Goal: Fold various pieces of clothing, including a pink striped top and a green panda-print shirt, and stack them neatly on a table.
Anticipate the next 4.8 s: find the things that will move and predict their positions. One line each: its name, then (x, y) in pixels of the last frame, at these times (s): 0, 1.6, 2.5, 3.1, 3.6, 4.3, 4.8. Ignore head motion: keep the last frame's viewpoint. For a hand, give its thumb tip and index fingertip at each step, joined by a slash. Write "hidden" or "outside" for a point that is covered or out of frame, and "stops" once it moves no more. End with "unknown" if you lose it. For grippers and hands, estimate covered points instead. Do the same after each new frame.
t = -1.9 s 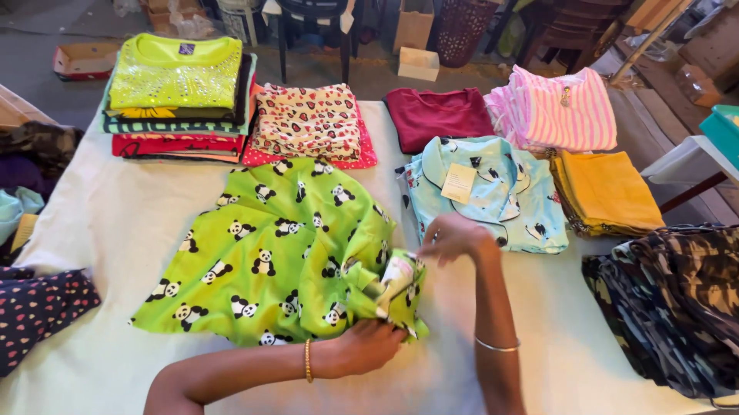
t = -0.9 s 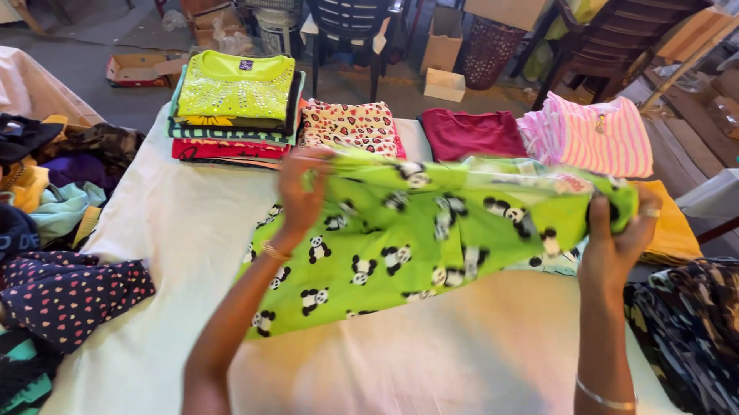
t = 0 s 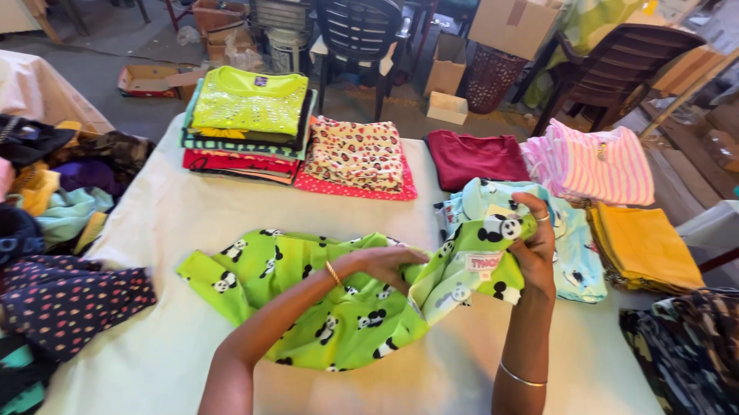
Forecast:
green panda-print shirt: (352, 302) (356, 236) (375, 353) (376, 248) (360, 231) (354, 225) (353, 281)
left hand: (408, 292)/(434, 260) (206, 96)/(191, 84) (171, 281)/(226, 251) (282, 212)/(270, 195) (290, 279)/(269, 282) (273, 278)/(276, 268) (211, 364)/(224, 352)
right hand: (506, 234)/(518, 195) (608, 188)/(628, 176) (605, 221)/(596, 226) (491, 220)/(512, 208) (435, 300)/(464, 295) (424, 303)/(424, 293) (488, 370)/(472, 357)

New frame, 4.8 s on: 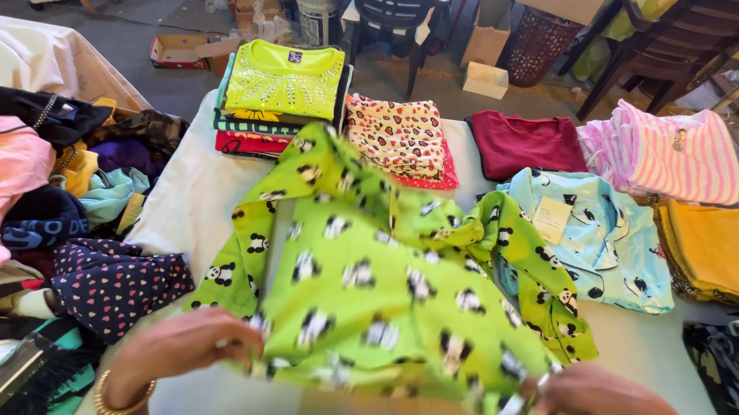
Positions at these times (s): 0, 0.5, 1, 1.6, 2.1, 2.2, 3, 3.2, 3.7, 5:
green panda-print shirt: (393, 271) (382, 300) (386, 291) (386, 280) (383, 287) (380, 287) (379, 289) (385, 282) (386, 285) (370, 307)
left hand: (255, 349)/(266, 337) (317, 256)/(338, 227) (365, 191)/(367, 183) (306, 244)/(285, 219) (287, 274)/(275, 244) (279, 287)/(271, 256) (436, 194)/(441, 179) (475, 190)/(470, 172) (466, 201)/(468, 177) (407, 126)/(412, 110)
right hand: (532, 371)/(515, 356) (475, 269)/(461, 234) (471, 213)/(474, 211) (477, 285)/(496, 263) (495, 330)/(505, 321) (504, 342)/(512, 330) (483, 316)/(496, 307) (484, 314)/(495, 307) (484, 310)/(500, 304) (478, 400)/(461, 348)

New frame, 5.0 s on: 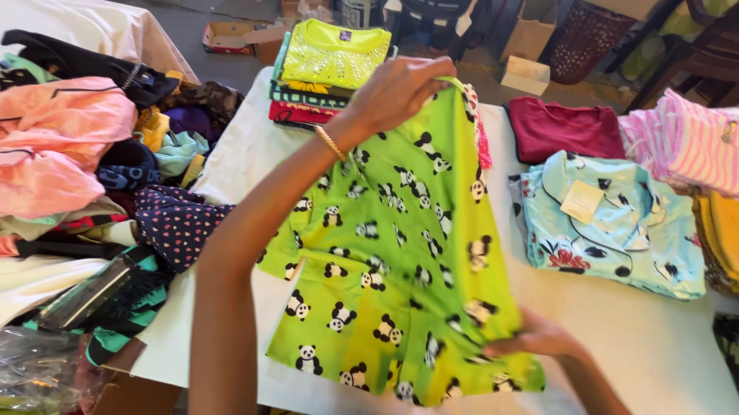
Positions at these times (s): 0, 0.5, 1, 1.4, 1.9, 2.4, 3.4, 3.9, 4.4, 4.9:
green panda-print shirt: (398, 248) (442, 155) (444, 127) (429, 245) (429, 249) (418, 239) (411, 265) (397, 277) (382, 266) (376, 276)
left hand: (445, 80)/(451, 65) (371, 7)/outside (288, 77)/(284, 82) (294, 326)/(298, 320) (317, 373)/(333, 335) (327, 366)/(346, 327) unknown
right hand: (490, 350)/(478, 306) (622, 128)/(654, 108) (712, 216)/(712, 183) (556, 383)/(541, 353) (562, 401)/(546, 380) (444, 399)/(426, 327) (564, 412)/(548, 387) (483, 204)/(482, 193) (384, 153)/(389, 144) (318, 183)/(325, 180)

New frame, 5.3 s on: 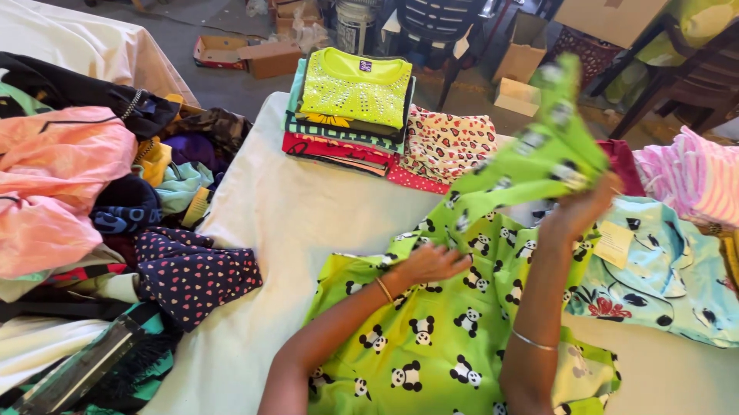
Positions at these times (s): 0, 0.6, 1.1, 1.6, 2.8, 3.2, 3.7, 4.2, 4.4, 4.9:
green panda-print shirt: (427, 329) (426, 305) (434, 301) (435, 315) (449, 304) (454, 310) (474, 324) (453, 331) (440, 330) (460, 349)
left hand: (455, 263)/(465, 256) (395, 171)/(393, 168) (371, 183)/(358, 181) (375, 207)/(351, 214) (326, 225)/(310, 214) (386, 402)/(365, 348) outside outside outside outside
right hand: (609, 173)/(596, 175) (642, 118)/(651, 114) (481, 148)/(482, 133) (608, 295)/(651, 277) (615, 255)/(638, 246) (583, 393)/(579, 367) outside outside outside (527, 263)/(539, 247)

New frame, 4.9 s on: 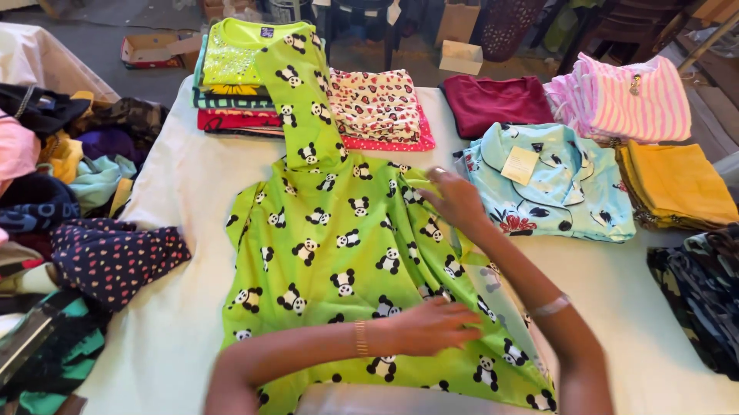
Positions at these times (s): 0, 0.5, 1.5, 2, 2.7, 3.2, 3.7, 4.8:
green panda-print shirt: (364, 277) (358, 270) (359, 258) (367, 255) (372, 247) (362, 264) (351, 296) (353, 285)
left hand: (458, 351)/(473, 335) (478, 351)/(489, 349) (436, 258)/(441, 233) (278, 54)/(248, 34) (280, 27)/(278, 20) (181, 159)/(173, 148) (218, 231)/(209, 206) (246, 174)/(234, 171)
right hand: (420, 195)/(430, 180) (462, 155)/(454, 154) (507, 153)/(499, 155) (487, 150)/(502, 149) (489, 150)/(499, 148) (520, 160)/(526, 158) (526, 247)/(515, 226) (489, 216)/(492, 211)

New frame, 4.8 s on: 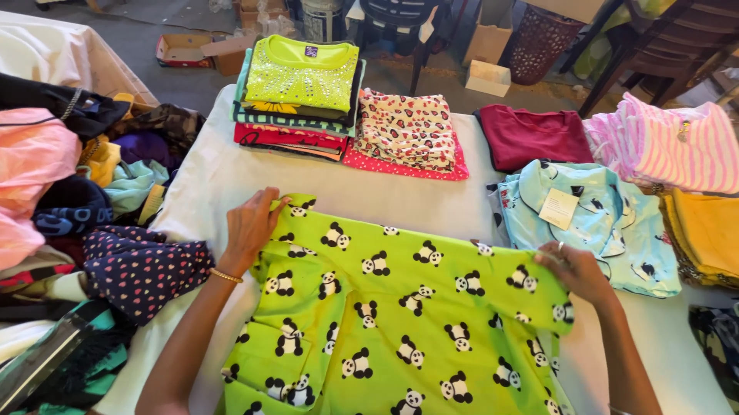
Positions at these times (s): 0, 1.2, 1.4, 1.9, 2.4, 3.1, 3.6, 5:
green panda-print shirt: (387, 323) (376, 289) (376, 284) (378, 288) (375, 288) (375, 288) (374, 286) (386, 287)
left hand: (288, 200)/(276, 197) (301, 208)/(298, 191) (301, 210)/(299, 195) (300, 210)/(299, 196) (301, 210)/(299, 196) (301, 209)/(300, 195) (302, 209)/(300, 195) outside
right hand: (536, 261)/(539, 254) (532, 212)/(538, 216) (512, 225)/(538, 244) (514, 225)/(513, 197) (542, 214)/(539, 199) (508, 211)/(519, 218) (506, 223)/(521, 208) (523, 395)/(513, 357)

